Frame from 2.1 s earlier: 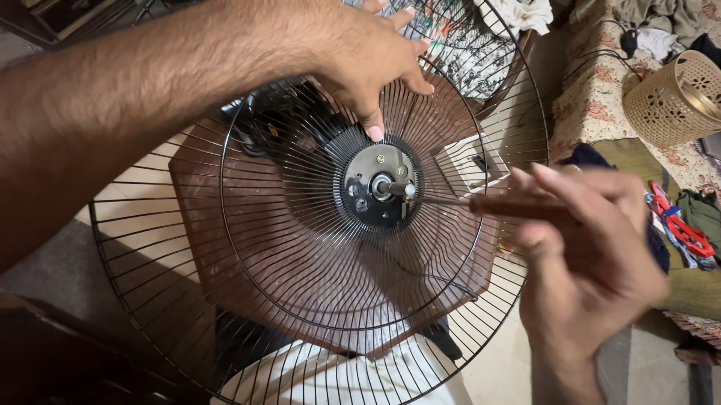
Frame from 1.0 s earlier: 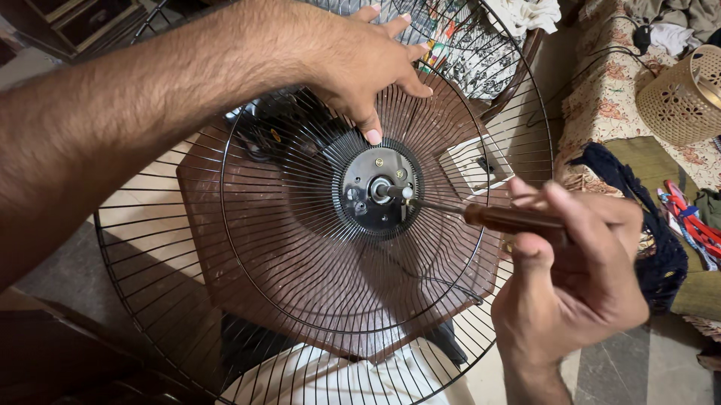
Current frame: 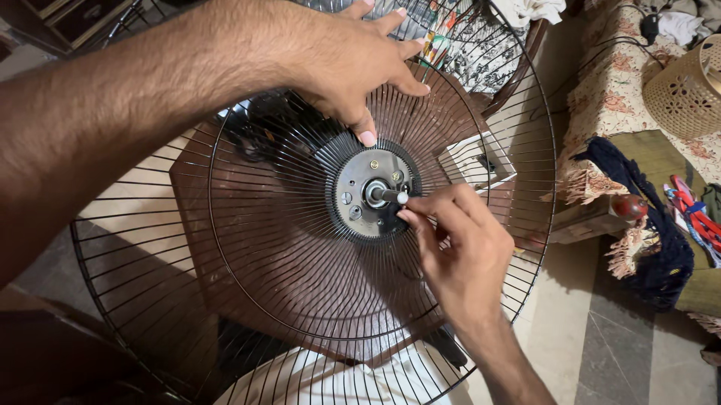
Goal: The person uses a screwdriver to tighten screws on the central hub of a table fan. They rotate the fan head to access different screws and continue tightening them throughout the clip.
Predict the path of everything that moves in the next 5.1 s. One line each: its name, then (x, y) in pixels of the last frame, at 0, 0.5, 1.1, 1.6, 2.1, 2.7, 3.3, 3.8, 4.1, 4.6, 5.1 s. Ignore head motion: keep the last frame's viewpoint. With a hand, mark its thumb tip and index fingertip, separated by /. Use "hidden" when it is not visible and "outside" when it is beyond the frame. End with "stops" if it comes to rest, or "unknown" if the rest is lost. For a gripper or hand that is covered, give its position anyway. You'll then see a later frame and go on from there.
black wire fan grille with motor hub: (374, 192) (371, 196) (364, 209) (367, 207) (370, 205) (377, 193) stops
brown-handled screwdriver: (444, 240) (509, 250) (485, 257) (478, 250) (484, 248) (487, 237) (466, 253) (442, 256) (445, 255) (433, 250) (431, 252)
small brass screw: (403, 211) (458, 213) (447, 232) (444, 230) (448, 229) (452, 216) (417, 227) (394, 226) (395, 228) (387, 227) (388, 227)
left hand: (363, 149)/(419, 89) (360, 148)/(419, 87) (353, 156)/(401, 89) (357, 160)/(404, 90) (357, 156)/(400, 84) (363, 152)/(408, 78) stops
right hand: (406, 211)/(411, 200) (464, 218)/(468, 203) (450, 239)/(454, 228) (448, 237)/(451, 222) (457, 234)/(455, 222) (457, 222)/(458, 208) (421, 238)/(426, 217) (399, 235)/(406, 215) (399, 235)/(407, 216) (388, 233)/(398, 220) (383, 237)/(402, 213)

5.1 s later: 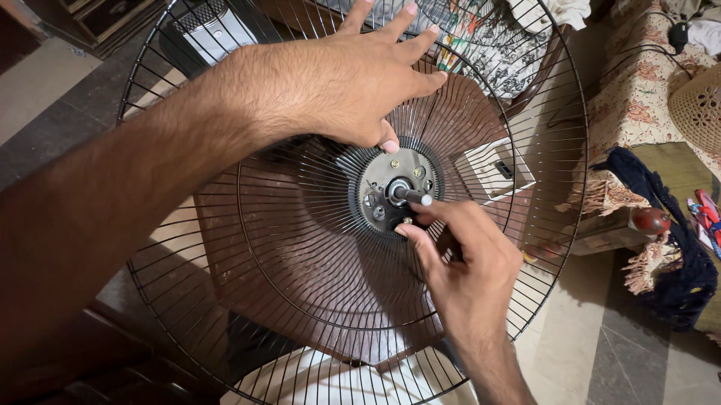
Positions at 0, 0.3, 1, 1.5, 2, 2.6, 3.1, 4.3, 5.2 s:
brown-handled screwdriver: (449, 246) (449, 257) (448, 258) (447, 256) (448, 260) (440, 262) (446, 262) (450, 264) (573, 265)
small brass screw: (407, 220) (406, 220) (407, 221) (406, 222) (405, 223) (404, 223) (404, 223) (407, 225) (515, 211)
left hand: (386, 156)/(436, 75) (386, 152)/(439, 74) (387, 156)/(436, 76) (389, 155)/(441, 72) (386, 154)/(437, 75) (390, 153)/(442, 74) (394, 152)/(441, 76) (390, 153)/(442, 75) (384, 149)/(452, 116)
right hand: (401, 230)/(422, 207) (411, 230)/(418, 210) (413, 230)/(422, 221) (405, 231)/(418, 211) (413, 233)/(415, 212) (406, 230)/(415, 219) (408, 232)/(417, 218) (410, 233)/(413, 213) (521, 214)/(534, 205)

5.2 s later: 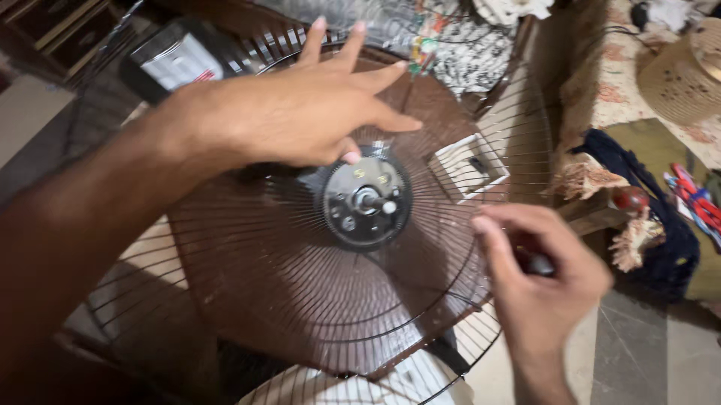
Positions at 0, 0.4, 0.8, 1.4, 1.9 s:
brown-handled screwdriver: (536, 263) (613, 249) hidden hidden hidden
small brass screw: (478, 214) (611, 155) hidden hidden hidden
left hand: (347, 162)/(411, 122) (337, 168)/(398, 150) (337, 163)/(400, 152) (341, 175)/(415, 149) (350, 175)/(416, 150)
right hand: (484, 217)/(495, 207) (608, 170)/(616, 158) (496, 164)/(486, 155) (490, 171)/(481, 157) (518, 163)/(507, 143)

